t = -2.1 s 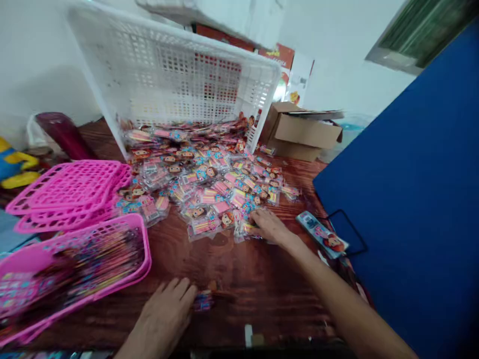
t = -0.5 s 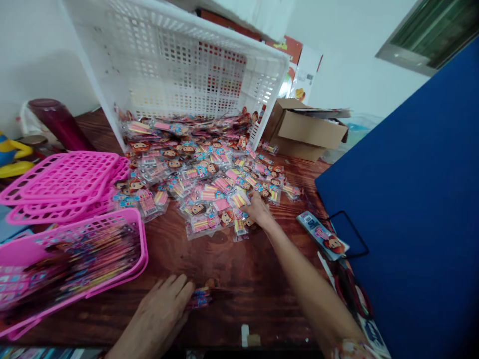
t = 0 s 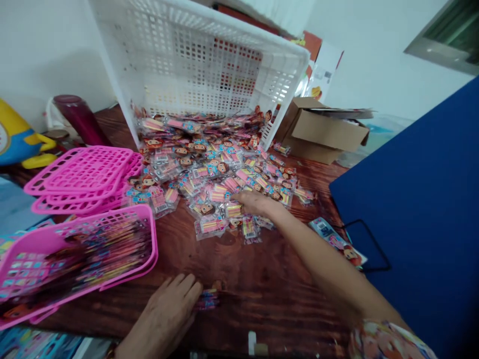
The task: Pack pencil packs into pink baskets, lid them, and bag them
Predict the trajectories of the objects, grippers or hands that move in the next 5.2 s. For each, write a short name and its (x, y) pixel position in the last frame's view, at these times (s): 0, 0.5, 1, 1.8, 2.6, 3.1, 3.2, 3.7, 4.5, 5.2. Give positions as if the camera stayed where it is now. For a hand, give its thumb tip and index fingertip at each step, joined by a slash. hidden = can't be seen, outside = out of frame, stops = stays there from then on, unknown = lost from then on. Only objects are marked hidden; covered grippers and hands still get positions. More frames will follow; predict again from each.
bundle of pencil packs: (207, 297) (208, 297) (206, 302) (209, 324) (211, 332) (216, 315) (214, 312) (222, 317) (222, 310) (217, 303)
cartoon pencil pack: (235, 210) (243, 224) (216, 264) (202, 279) hidden hidden hidden hidden hidden hidden
cartoon pencil pack: hidden hidden hidden hidden (227, 241) (207, 271) (208, 291) (211, 301) hidden hidden
left hand: (185, 303)/(202, 291) (185, 305)/(200, 295) (188, 309)/(199, 302) (194, 324)/(200, 323) (192, 334)/(200, 331) (201, 320)/(208, 311) (202, 321)/(208, 310) (204, 327)/(216, 309) (206, 318)/(221, 288) (195, 318)/(212, 292)
right hand: (244, 207)/(232, 203) (249, 224)/(239, 221) (224, 266)/(215, 249) (214, 280)/(203, 250) (236, 239)/(227, 226) (218, 276)/(217, 258) (214, 293)/(209, 276) (219, 299)/(209, 297) (233, 323)/(229, 284) (242, 199)/(248, 185)

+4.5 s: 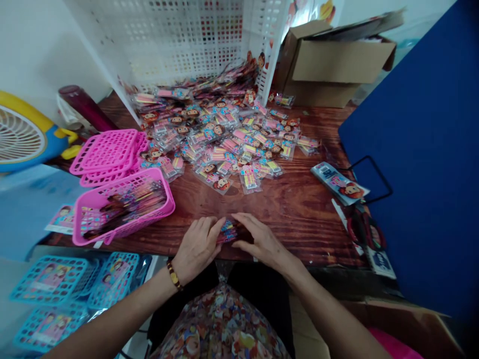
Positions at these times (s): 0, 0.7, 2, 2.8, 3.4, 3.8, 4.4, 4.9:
bundle of pencil packs: (228, 231) (228, 233) (228, 235) (227, 234) (227, 234) (227, 235) (213, 234) (219, 235)
cartoon pencil pack: hidden (269, 220) (269, 220) (269, 220) (269, 220) (269, 220) (267, 222) (277, 213)
cartoon pencil pack: hidden hidden (252, 170) (253, 180) (259, 187) (275, 179) (282, 197) (278, 209)
left hand: (217, 239)/(225, 218) (212, 242)/(222, 226) (210, 241)/(223, 226) (214, 241)/(224, 228) (214, 240)/(223, 227) (214, 240)/(222, 229) (200, 243)/(209, 228) (204, 242)/(214, 230)
right hand: (235, 237)/(230, 214) (240, 154)/(245, 141) (254, 171)/(251, 165) (256, 177)/(249, 172) (267, 187)/(258, 180) (277, 185)/(274, 180) (267, 218)/(259, 222) (286, 210)/(284, 205)

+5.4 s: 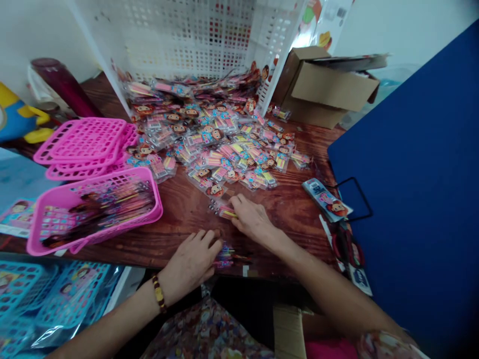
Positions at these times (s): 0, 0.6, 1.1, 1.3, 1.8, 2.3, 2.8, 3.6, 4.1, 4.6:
bundle of pencil packs: (224, 256) (224, 246) stops
cartoon pencil pack: hidden hidden (238, 157) (237, 185) (242, 191) (242, 191) (242, 191) (246, 192) (247, 197) (241, 197)
cartoon pencil pack: hidden hidden hidden (262, 174) (262, 174) (269, 198) (274, 195) (247, 190) (248, 194) (242, 197)
left hand: (210, 262)/(220, 247) (215, 260)/(222, 227) stops
right hand: (234, 218)/(230, 207) (229, 240)/(216, 227) (235, 180)/(236, 164) (246, 203)/(242, 190) (256, 166)/(257, 163) (269, 200)/(276, 197) (276, 199)/(280, 198) (245, 200)/(244, 190) (260, 194)/(246, 190) (247, 203)/(244, 193)

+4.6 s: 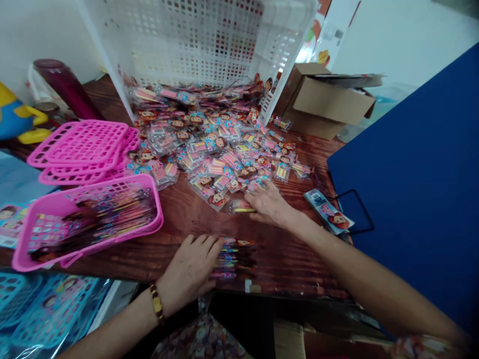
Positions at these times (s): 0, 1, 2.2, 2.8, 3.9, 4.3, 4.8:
pink plastic basket: (91, 221) (91, 221) (155, 224) (146, 222) stops
bundle of pencil packs: (228, 259) (218, 257) (142, 220) (133, 220) (150, 226) (144, 225) (149, 216)
left hand: (213, 274)/(225, 242) (217, 271)/(215, 241) (77, 233)/(94, 211) (100, 253)/(110, 237) (143, 259)/(149, 238) (143, 254)/(149, 238) (147, 246)/(146, 225)
right hand: (249, 214)/(245, 204) (223, 265)/(211, 235) (147, 246)/(143, 205) (145, 229)/(134, 220) (133, 218)/(132, 210) (143, 229)/(147, 218) (170, 182)/(164, 175)

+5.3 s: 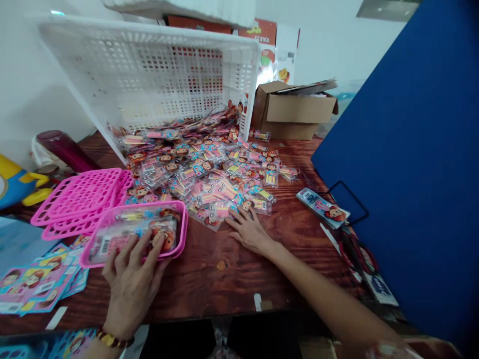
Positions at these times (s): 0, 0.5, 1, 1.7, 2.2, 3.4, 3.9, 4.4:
bundle of pencil packs: hidden (240, 253) (246, 249) (232, 245) (221, 242) (231, 264) (235, 288) (235, 285)
left hand: (163, 258)/(162, 236) (230, 258)/(229, 240) (226, 254)/(229, 238) (211, 243)/(208, 228) (223, 247)/(204, 220) (223, 273)/(226, 262) (225, 296)/(231, 283) (225, 294)/(230, 281)
right hand: (229, 237)/(224, 222) (240, 231)/(244, 219) (259, 242)/(262, 240) (235, 209)/(231, 198) (234, 242)/(227, 230) (243, 187)/(236, 182) (258, 234)/(254, 223) (255, 230)/(254, 219)

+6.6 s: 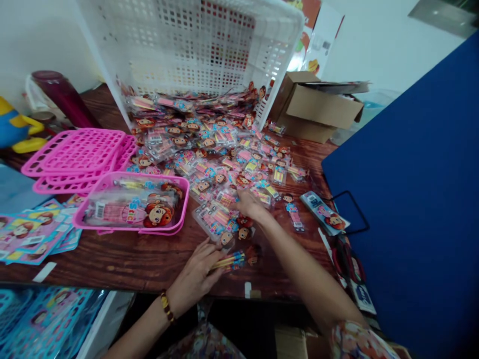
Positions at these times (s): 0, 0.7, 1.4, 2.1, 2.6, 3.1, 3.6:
bundle of pencil packs: (232, 260) (231, 273) (217, 274) (218, 275) (217, 266) (217, 264) (170, 195)
pink cartoon pencil pack: (232, 209) (234, 216) (237, 224) (211, 230) (215, 257) hidden hidden
left hand: (226, 266)/(230, 258) (224, 279)/(228, 274) (205, 284)/(213, 276) (205, 278)/(213, 271) (207, 279)/(215, 270) (213, 277)/(210, 242) (95, 224)/(51, 206)

